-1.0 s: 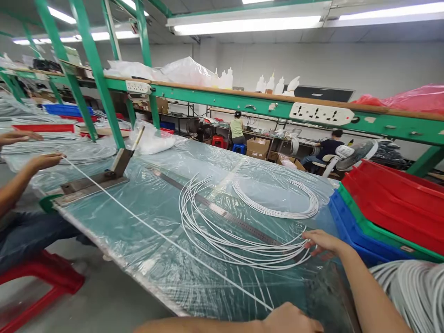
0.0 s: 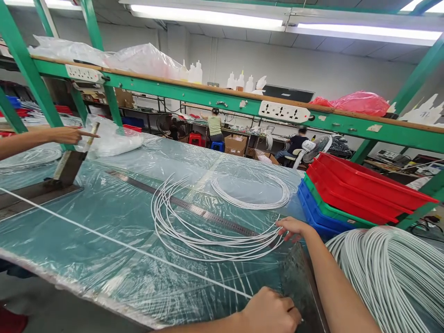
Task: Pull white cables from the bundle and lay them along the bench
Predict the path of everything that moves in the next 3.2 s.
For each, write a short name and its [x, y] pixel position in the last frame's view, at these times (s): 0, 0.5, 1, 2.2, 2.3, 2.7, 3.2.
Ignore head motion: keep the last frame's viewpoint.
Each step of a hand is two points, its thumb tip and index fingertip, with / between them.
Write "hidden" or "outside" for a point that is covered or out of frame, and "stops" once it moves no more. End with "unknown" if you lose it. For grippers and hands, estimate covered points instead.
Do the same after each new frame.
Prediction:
white cable: [128, 247] [132, 248] [135, 252] [132, 249] [132, 249] [125, 266] [118, 263]
left hand: [295, 324]/[289, 318] [298, 325]/[287, 318] [295, 324]/[286, 318] [297, 323]/[288, 317] [300, 326]/[288, 317] [298, 323]/[287, 316] [278, 266]/[277, 269]
right hand: [275, 223]/[276, 227] [274, 223]/[275, 226] [276, 222]/[276, 227] [274, 223]/[275, 226] [274, 223]/[275, 226] [275, 223]/[276, 226] [265, 220]/[269, 228]

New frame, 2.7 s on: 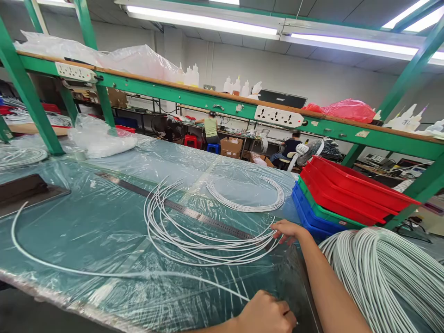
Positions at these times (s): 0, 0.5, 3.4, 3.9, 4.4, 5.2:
white cable: hidden hidden outside [113, 250] [146, 251] [228, 277]
left hand: [294, 328]/[283, 321] [274, 270]/[273, 273] [51, 235]/[54, 228] [164, 263]/[160, 267] [286, 315]/[282, 320] [285, 297]/[285, 313]
right hand: [271, 226]/[272, 229] [261, 223]/[265, 231] [283, 222]/[282, 222] [283, 219]/[283, 222] [281, 217]/[282, 219] [277, 211]/[277, 216]

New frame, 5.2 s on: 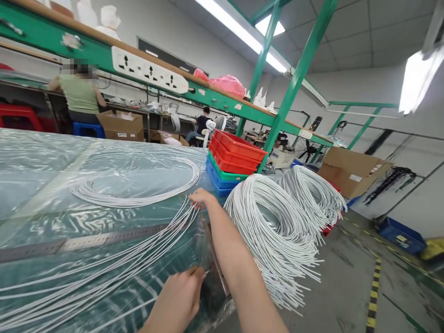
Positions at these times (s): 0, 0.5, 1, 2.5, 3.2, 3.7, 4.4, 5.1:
white cable: [121, 316] [100, 331] outside outside outside outside outside outside
left hand: [198, 275]/[200, 289] [199, 279]/[199, 292] [198, 282]/[200, 291] [198, 287]/[199, 295] [197, 289]/[199, 292] [161, 226]/[168, 221] [66, 270]/[82, 262] unknown
right hand: [187, 198]/[188, 202] [187, 200]/[188, 204] [186, 202]/[188, 205] [185, 205]/[187, 209] [184, 205]/[186, 209] [162, 201]/[169, 216] [189, 187]/[191, 191] [214, 190]/[213, 189]

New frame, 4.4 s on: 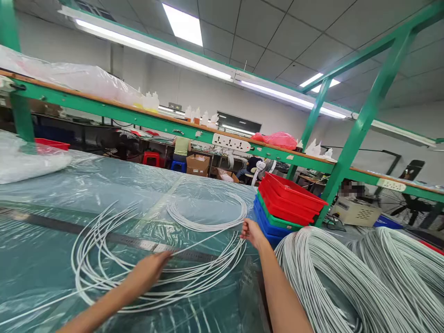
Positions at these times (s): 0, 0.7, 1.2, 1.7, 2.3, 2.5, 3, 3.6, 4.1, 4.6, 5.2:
white cable: [94, 286] [131, 219] hidden hidden hidden hidden hidden hidden hidden hidden hidden
white cable: hidden hidden hidden outside outside outside [15, 311] outside [66, 328] [58, 326] [59, 328]
right hand: [243, 219]/[244, 224] [265, 229]/[264, 228] [266, 225]/[264, 224] [255, 227]/[257, 226] [253, 229]/[254, 227] [253, 229]/[253, 227] [252, 225]/[251, 224] [250, 223]/[249, 222] [246, 225]/[245, 225] [242, 227]/[240, 229] [237, 232]/[235, 235]

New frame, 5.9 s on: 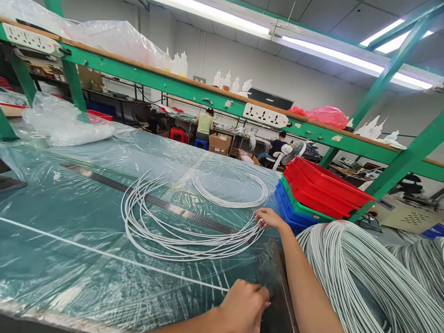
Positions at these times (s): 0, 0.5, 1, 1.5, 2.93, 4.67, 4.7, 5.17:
white cable: [117, 257] [116, 258] [115, 258] [114, 259] [99, 275] hidden hidden hidden
left hand: [264, 307]/[261, 308] [264, 308]/[261, 308] [264, 307]/[260, 307] [263, 309]/[261, 307] [240, 220]/[241, 216] [129, 212]/[139, 206] [127, 213]/[139, 206] [44, 231]/[58, 217]
right hand: [256, 212]/[255, 215] [255, 212]/[254, 215] [254, 213]/[254, 216] [255, 213]/[253, 216] [241, 216]/[244, 227] [268, 213]/[266, 215] [268, 214]/[266, 216] [263, 222]/[265, 222]

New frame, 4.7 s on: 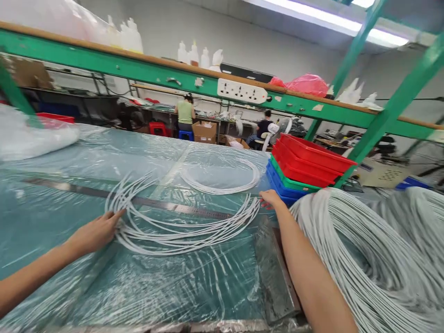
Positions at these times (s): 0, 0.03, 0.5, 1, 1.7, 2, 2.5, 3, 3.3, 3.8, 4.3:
white cable: hidden hidden hidden outside [134, 264] [135, 265] [83, 271] [87, 269] [85, 278] [88, 274] [91, 274]
left hand: [113, 220]/[124, 211] [111, 221]/[124, 211] [3, 261]/[19, 242] outside [257, 274]/[255, 279] [263, 274]/[262, 281] [265, 284]/[257, 283] stops
right hand: [260, 194]/[259, 197] [260, 195]/[258, 197] [257, 203]/[258, 203] unknown

